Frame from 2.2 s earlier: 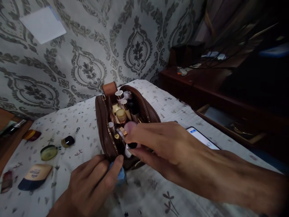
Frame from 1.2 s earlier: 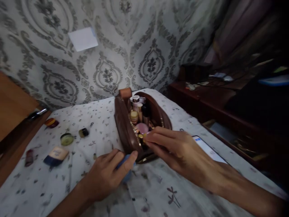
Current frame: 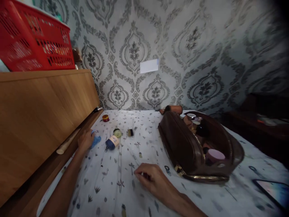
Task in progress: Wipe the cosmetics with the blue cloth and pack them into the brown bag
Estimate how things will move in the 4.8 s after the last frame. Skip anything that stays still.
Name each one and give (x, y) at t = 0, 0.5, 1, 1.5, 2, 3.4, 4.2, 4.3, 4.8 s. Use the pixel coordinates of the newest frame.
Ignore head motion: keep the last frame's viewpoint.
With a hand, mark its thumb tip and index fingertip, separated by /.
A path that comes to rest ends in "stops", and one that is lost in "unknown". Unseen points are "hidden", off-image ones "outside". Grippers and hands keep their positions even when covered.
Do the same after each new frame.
blue cloth: (95, 141) (110, 150) (133, 164) (132, 165) (131, 162) (136, 173) (132, 168) (134, 169) (135, 170)
small clear bottle with red cap: hidden hidden hidden (135, 151) (136, 153) (139, 151) (140, 159) (140, 155) (139, 153)
right hand: (138, 174)/(134, 178) (129, 171)/(130, 174) (138, 161)/(134, 156) (142, 165)/(138, 153) (138, 165)/(136, 152) (143, 160)/(139, 155) (140, 162)/(136, 160) (141, 161)/(137, 160) (142, 159)/(138, 152)

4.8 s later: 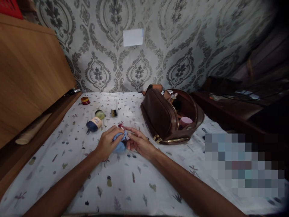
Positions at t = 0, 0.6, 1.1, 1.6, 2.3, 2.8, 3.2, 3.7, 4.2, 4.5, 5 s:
blue cloth: (119, 144) (119, 144) (118, 143) (118, 144) (114, 140) (122, 145) (117, 143) (120, 146) (116, 141) (115, 143) (148, 153)
small clear bottle with red cap: (124, 131) (124, 131) (125, 135) (124, 132) (123, 136) (126, 130) (126, 135) (128, 129) (126, 139) (125, 135) (177, 129)
left hand: (122, 134)/(125, 134) (123, 135)/(125, 135) (121, 132)/(123, 132) (123, 134)/(124, 134) (117, 128)/(118, 128) (126, 138)/(129, 138) (121, 132)/(123, 132) (126, 139)/(128, 137) (119, 129)/(121, 123) (118, 126)/(119, 125) (148, 131)/(150, 128)
right hand: (127, 133)/(122, 128) (126, 132)/(122, 128) (126, 134)/(123, 131) (127, 133)/(123, 133) (125, 135)/(120, 131) (127, 133)/(124, 134) (127, 133)/(122, 135) (129, 129)/(125, 131) (127, 134)/(121, 130) (129, 131)/(127, 131) (190, 128)/(184, 121)

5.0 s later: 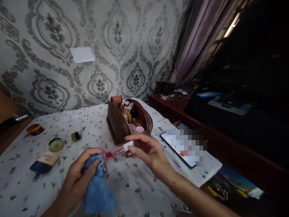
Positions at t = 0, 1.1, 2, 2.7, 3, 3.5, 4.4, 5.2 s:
blue cloth: (98, 188) (130, 141) (109, 173) (21, 129) hidden hidden hidden (12, 170)
red jar with gold lid: (35, 129) (35, 129) (35, 129) (35, 129) (39, 128) (33, 134) (27, 139) (28, 159)
left hand: (98, 159)/(103, 153) (126, 136)/(132, 127) (109, 180)/(111, 163) (16, 133)/(21, 122) (33, 129)/(36, 121) (22, 136)/(29, 132) (19, 146)/(29, 138) (12, 155)/(24, 148)
right hand: (128, 147)/(126, 139) (143, 137)/(142, 141) (120, 171)/(118, 177) (74, 176)/(77, 178) (73, 176)/(80, 178) (73, 178)/(78, 179) (73, 182)/(77, 181) (72, 184)/(77, 182)

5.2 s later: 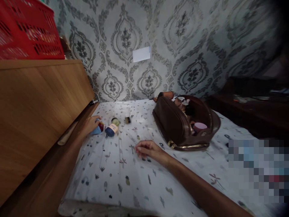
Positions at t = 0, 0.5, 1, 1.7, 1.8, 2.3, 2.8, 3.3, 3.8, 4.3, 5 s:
blue cloth: (97, 129) (97, 139) (107, 148) (127, 146) (129, 147) (136, 140) (130, 137) (132, 139) (131, 137) (136, 137) (133, 140)
red jar with gold lid: (101, 127) (99, 133) (114, 144) (129, 145) (131, 145) (141, 146) (137, 148) (136, 147) (140, 139) (143, 142) (141, 139)
left hand: (98, 121)/(101, 119) (95, 135)/(102, 129) (108, 145)/(114, 140) (128, 138)/(129, 139) (131, 137)/(131, 141) (133, 128)/(132, 134) (128, 125)/(129, 130) (138, 139)/(137, 140) (136, 133)/(134, 134) (139, 138)/(140, 136) (137, 132)/(137, 139)
right hand: (136, 148)/(135, 150) (136, 150)/(135, 152) (134, 152)/(133, 151) (134, 155)/(132, 151) (133, 156)/(133, 154) (133, 153)/(138, 133) (136, 157)/(138, 131) (136, 155)/(138, 137) (139, 145)/(142, 137) (141, 146)/(141, 137) (140, 144)/(142, 134)

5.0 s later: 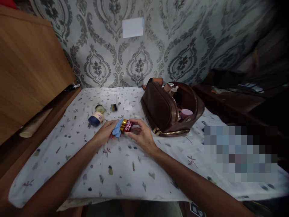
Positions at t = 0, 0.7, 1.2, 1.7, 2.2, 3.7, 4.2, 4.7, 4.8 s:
blue cloth: (117, 128) (119, 127) (123, 127) (120, 127) (121, 129) (125, 123) (128, 124) (132, 126) (138, 128)
red jar with gold lid: (127, 126) (128, 130) (133, 125) (130, 128) (131, 123) (132, 130) (127, 131) (145, 123) (157, 120)
left hand: (122, 119)/(123, 126) (124, 122)/(123, 120) (125, 125)/(127, 120) (122, 122)/(126, 120) (124, 125)/(127, 122) (126, 133)/(129, 121) unknown
right hand: (125, 131)/(128, 121) (122, 138)/(124, 125) (127, 127)/(130, 122) (133, 122)/(128, 123) (136, 119)/(132, 119) (137, 119)/(128, 129) (120, 139)/(126, 126) (140, 128)/(144, 114) (153, 126)/(156, 111)

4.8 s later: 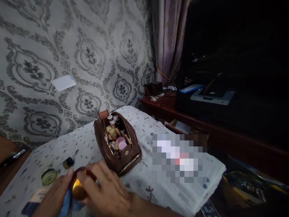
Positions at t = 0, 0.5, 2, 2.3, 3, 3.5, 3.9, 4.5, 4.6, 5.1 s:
blue cloth: (68, 203) (91, 195) hidden (95, 146) hidden hidden outside outside outside outside
red jar with gold lid: (80, 184) (99, 177) hidden hidden hidden hidden hidden hidden hidden hidden
beige tube with navy cap: (37, 201) (37, 201) (37, 201) (37, 201) (37, 201) (38, 200) (49, 204) (47, 211) (46, 207) (44, 212)
left hand: (76, 175)/(74, 186) (87, 163)/(95, 184) (96, 138)/(105, 131) (90, 147)/(99, 137) unknown
right hand: (76, 197)/(75, 175) (104, 187)/(94, 165) (118, 136)/(114, 135) (119, 136)/(115, 136) (99, 153)/(107, 156) (68, 215)/outside outside/(55, 195) outside/(41, 204) outside/(39, 207) outside

